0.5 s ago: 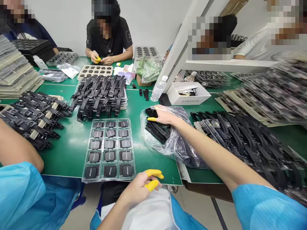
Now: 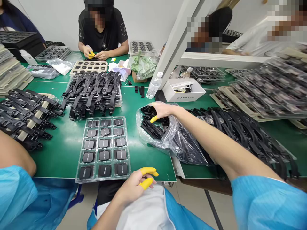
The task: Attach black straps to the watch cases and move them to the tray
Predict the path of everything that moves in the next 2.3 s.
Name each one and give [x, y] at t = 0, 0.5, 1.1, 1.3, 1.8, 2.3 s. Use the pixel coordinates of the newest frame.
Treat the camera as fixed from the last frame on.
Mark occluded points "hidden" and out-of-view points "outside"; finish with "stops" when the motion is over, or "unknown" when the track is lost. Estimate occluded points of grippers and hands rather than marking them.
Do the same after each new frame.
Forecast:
bunch of black watch straps: [149, 112] [148, 117] [147, 123] [145, 122] [153, 122] [156, 121]

